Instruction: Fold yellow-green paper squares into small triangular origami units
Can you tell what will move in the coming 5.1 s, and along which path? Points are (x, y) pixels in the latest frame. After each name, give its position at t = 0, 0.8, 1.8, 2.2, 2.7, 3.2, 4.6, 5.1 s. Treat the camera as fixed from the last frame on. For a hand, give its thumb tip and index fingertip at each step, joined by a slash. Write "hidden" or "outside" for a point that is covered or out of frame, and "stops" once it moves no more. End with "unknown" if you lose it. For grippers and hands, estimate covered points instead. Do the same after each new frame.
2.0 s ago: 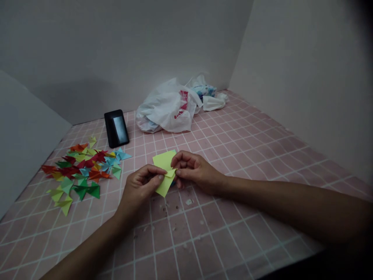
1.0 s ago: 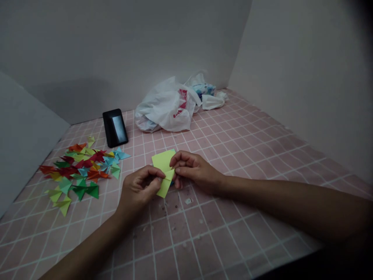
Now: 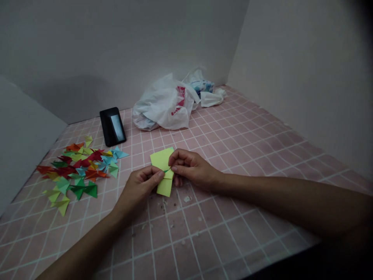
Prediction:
yellow-green folded origami paper: (166, 183) (166, 178) (168, 179) (167, 186) (168, 187) (168, 184) (168, 177) (167, 174)
left hand: (167, 172)/(167, 179) (166, 171)/(166, 176) (168, 174)/(165, 181) (170, 176)/(164, 184) (169, 176)/(166, 185) (169, 174)/(167, 183) (158, 169)/(162, 172) (167, 177)/(165, 181)
right hand: (170, 169)/(170, 165) (168, 169)/(172, 172) (170, 164)/(173, 171) (166, 173)/(174, 179) (167, 172)/(175, 179) (167, 170)/(175, 178) (170, 167)/(177, 171) (168, 166)/(170, 168)

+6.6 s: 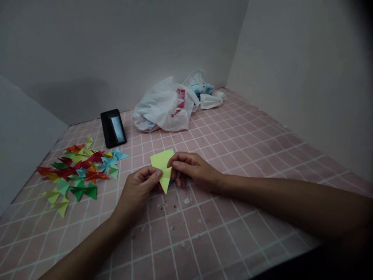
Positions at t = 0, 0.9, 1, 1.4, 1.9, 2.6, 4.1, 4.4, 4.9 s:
yellow-green folded origami paper: (165, 177) (166, 180) (166, 180) (165, 179) (166, 180) (165, 181) (168, 188) (167, 182) (166, 175)
left hand: (166, 172)/(164, 178) (167, 174)/(166, 180) (167, 173)/(166, 180) (166, 173)/(163, 179) (167, 174)/(164, 180) (167, 173)/(169, 179) (171, 177)/(168, 184) (166, 172)/(167, 182) (165, 171)/(164, 172)
right hand: (172, 166)/(170, 167) (169, 169)/(175, 178) (169, 168)/(175, 178) (170, 169)/(172, 175) (172, 173)/(173, 175) (172, 174)/(171, 177) (169, 174)/(172, 180) (168, 170)/(173, 176) (171, 164)/(174, 169)

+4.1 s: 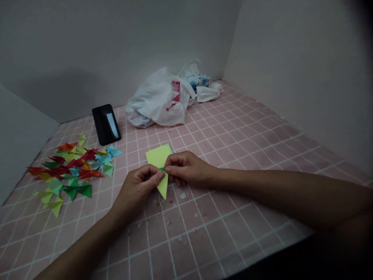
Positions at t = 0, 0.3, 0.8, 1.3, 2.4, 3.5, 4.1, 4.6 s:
yellow-green folded origami paper: (163, 184) (162, 178) (162, 170) (161, 170) (160, 171) (162, 179) (159, 173) (163, 174)
left hand: (166, 173)/(164, 180) (161, 168)/(162, 178) (160, 167)/(159, 168) (158, 167)/(155, 165) (156, 164)/(157, 171) (158, 172)/(156, 178) (158, 166)/(153, 175) (161, 170)/(158, 178)
right hand: (164, 170)/(168, 175) (164, 166)/(168, 172) (166, 160)/(169, 164) (165, 160)/(169, 165) (166, 160)/(169, 165) (162, 173)/(169, 174) (164, 163)/(171, 168) (163, 170)/(169, 173)

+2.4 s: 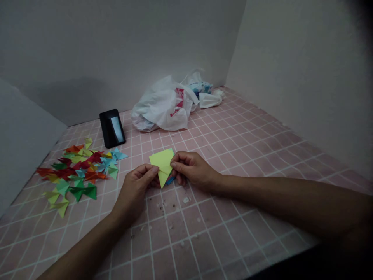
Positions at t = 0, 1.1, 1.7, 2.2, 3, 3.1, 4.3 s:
yellow-green folded origami paper: (164, 174) (165, 183) (163, 176) (167, 177) (168, 175) (169, 175) (164, 170)
left hand: (161, 167)/(161, 175) (162, 175)/(160, 181) (162, 170)/(157, 178) (165, 174)/(162, 182) (165, 174)/(164, 180) (166, 174)/(164, 181) (162, 169)/(162, 176)
right hand: (170, 164)/(173, 169) (166, 176)/(172, 178) (168, 167)/(174, 172) (166, 173)/(173, 177) (165, 175)/(172, 179) (165, 176)/(173, 179) (164, 173)/(170, 178)

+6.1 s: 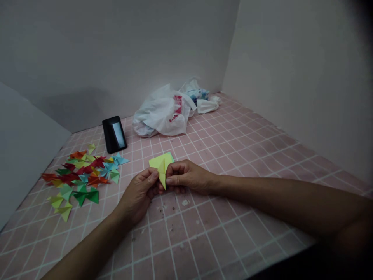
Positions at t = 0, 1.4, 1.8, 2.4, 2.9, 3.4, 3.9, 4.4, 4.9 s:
left hand: (161, 172)/(161, 179) (166, 177)/(163, 178) (165, 177)/(168, 183) stops

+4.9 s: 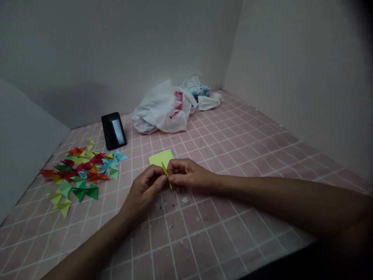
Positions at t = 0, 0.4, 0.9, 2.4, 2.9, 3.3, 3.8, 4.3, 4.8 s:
yellow-green folded origami paper: (167, 174) (166, 175) (166, 175) (171, 174) (172, 182) (173, 182) (171, 179) (167, 170) (164, 166)
left hand: (166, 176)/(168, 181) (167, 177)/(168, 181) (161, 180)/(164, 187) (158, 174)/(163, 177) (166, 174)/(167, 182) (167, 178)/(167, 184) (164, 176)/(163, 182) (162, 171)/(160, 174) (165, 174)/(161, 173)
right hand: (168, 181)/(172, 179) (168, 182)/(172, 181) (172, 181)/(175, 183) (176, 173)/(172, 176) (172, 178)/(168, 183) (174, 176)/(172, 181) (175, 174)/(172, 177) (169, 165)/(170, 162) (168, 173)/(170, 170)

